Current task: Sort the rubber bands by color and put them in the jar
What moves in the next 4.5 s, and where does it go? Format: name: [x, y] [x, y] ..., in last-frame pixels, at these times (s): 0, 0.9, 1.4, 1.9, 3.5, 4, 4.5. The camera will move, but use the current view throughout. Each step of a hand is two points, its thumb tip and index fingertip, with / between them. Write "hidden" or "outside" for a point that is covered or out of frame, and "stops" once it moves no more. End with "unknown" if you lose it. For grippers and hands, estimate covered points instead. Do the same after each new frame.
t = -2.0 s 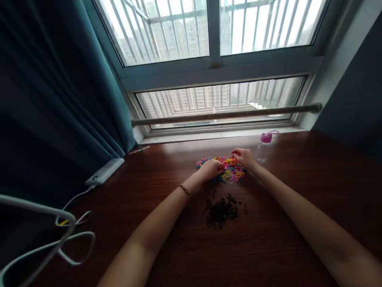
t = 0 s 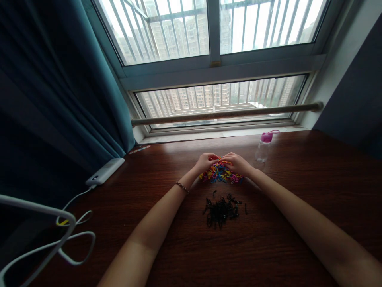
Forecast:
left hand: [219, 161]/[220, 160] [218, 163]/[218, 161] [220, 165]/[220, 165] [218, 181]/[221, 181] [223, 166]/[222, 166] [226, 168]/[230, 163] [228, 169]/[228, 162]
right hand: [225, 164]/[218, 163] [226, 161]/[222, 161] [226, 161]/[225, 160] [225, 164]/[224, 164] [228, 160]/[226, 161] [233, 152]/[230, 153] [233, 151]/[230, 152]

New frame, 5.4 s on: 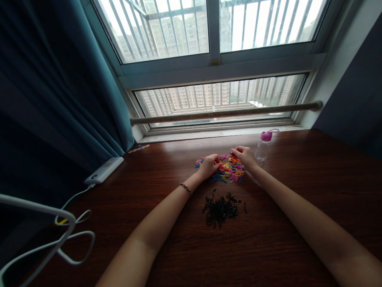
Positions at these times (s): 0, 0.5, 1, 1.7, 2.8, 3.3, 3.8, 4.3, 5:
black rubber band: [231, 152] [231, 152] [223, 198] hidden hidden hidden hidden hidden hidden
left hand: [222, 164]/[219, 164] [220, 161]/[223, 159] [219, 161]/[219, 161] [230, 203]/[231, 203] [208, 157]/[209, 158] [199, 160]/[201, 161] [198, 160]/[199, 161] [208, 173]/[217, 170] [200, 164]/[203, 163]
right hand: [232, 149]/[232, 153] [231, 149]/[231, 153] [237, 189]/[225, 193] [233, 152]/[233, 156] [235, 159]/[235, 160] [236, 154]/[234, 155] [223, 194]/[220, 195] [217, 169]/[211, 166] [234, 155]/[231, 151]

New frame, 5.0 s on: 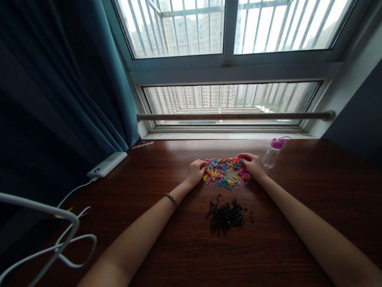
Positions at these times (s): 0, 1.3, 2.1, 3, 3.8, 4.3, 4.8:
left hand: [206, 166]/[209, 165] [203, 161]/[206, 161] [202, 159]/[205, 157] [211, 169]/[213, 168] [207, 164]/[209, 165] [217, 175]/[222, 166] [211, 170]/[211, 163]
right hand: [241, 159]/[238, 155] [238, 156]/[234, 155] [228, 171]/[222, 167] [233, 159]/[228, 155] [230, 169]/[231, 165] [231, 163]/[228, 158] [230, 168]/[228, 167]

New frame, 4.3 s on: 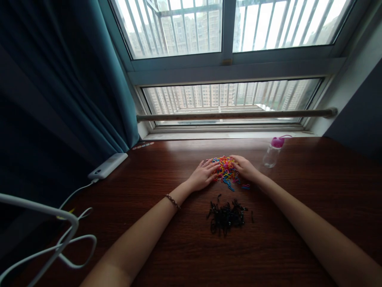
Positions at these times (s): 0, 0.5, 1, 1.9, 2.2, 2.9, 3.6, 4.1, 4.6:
left hand: [217, 175]/[222, 166] [212, 170]/[211, 163] [212, 172]/[217, 162] [208, 166]/[211, 160] [210, 168]/[215, 161] [217, 174]/[219, 164] [200, 158]/[202, 155] [200, 159]/[202, 157] [205, 160]/[208, 158]
right hand: [231, 162]/[228, 157] [230, 168]/[229, 167] [226, 173]/[220, 169] [219, 176]/[214, 170] [215, 185]/[207, 180] [235, 162]/[232, 158] [229, 167]/[223, 162] [215, 186]/[206, 182] [232, 165]/[228, 161]

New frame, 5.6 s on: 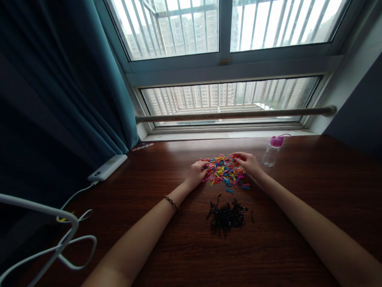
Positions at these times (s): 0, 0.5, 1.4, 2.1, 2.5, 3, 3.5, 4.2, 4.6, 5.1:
left hand: [209, 169]/[211, 165] [201, 162]/[203, 161] [195, 166]/[201, 160] [199, 169]/[206, 167] [202, 177]/[210, 179] [206, 177]/[212, 179] [207, 179]/[216, 177] [202, 167]/[207, 162] [205, 168]/[210, 162] [212, 171]/[218, 165]
right hand: [235, 159]/[232, 156] [233, 159]/[229, 155] [228, 164]/[224, 164] [229, 169]/[227, 174] [224, 179]/[221, 185] [231, 165]/[236, 178] [234, 156]/[231, 164] [234, 162]/[235, 167] [231, 161]/[228, 156] [216, 183]/[208, 175]

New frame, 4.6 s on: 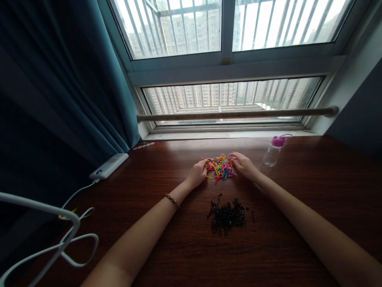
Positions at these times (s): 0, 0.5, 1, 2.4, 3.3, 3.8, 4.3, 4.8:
left hand: [206, 168]/[211, 161] [213, 170]/[219, 164] [212, 169]/[215, 169] [211, 168]/[214, 167] [209, 166]/[213, 163] [201, 160]/[202, 155] [203, 158]/[204, 163] [201, 156]/[203, 161]
right hand: [232, 160]/[229, 156] [217, 182]/[209, 175] [232, 166]/[230, 166] [239, 158]/[240, 162] [227, 166]/[221, 164] [243, 147]/[234, 149] [269, 140]/[285, 128] [263, 145]/[282, 133]

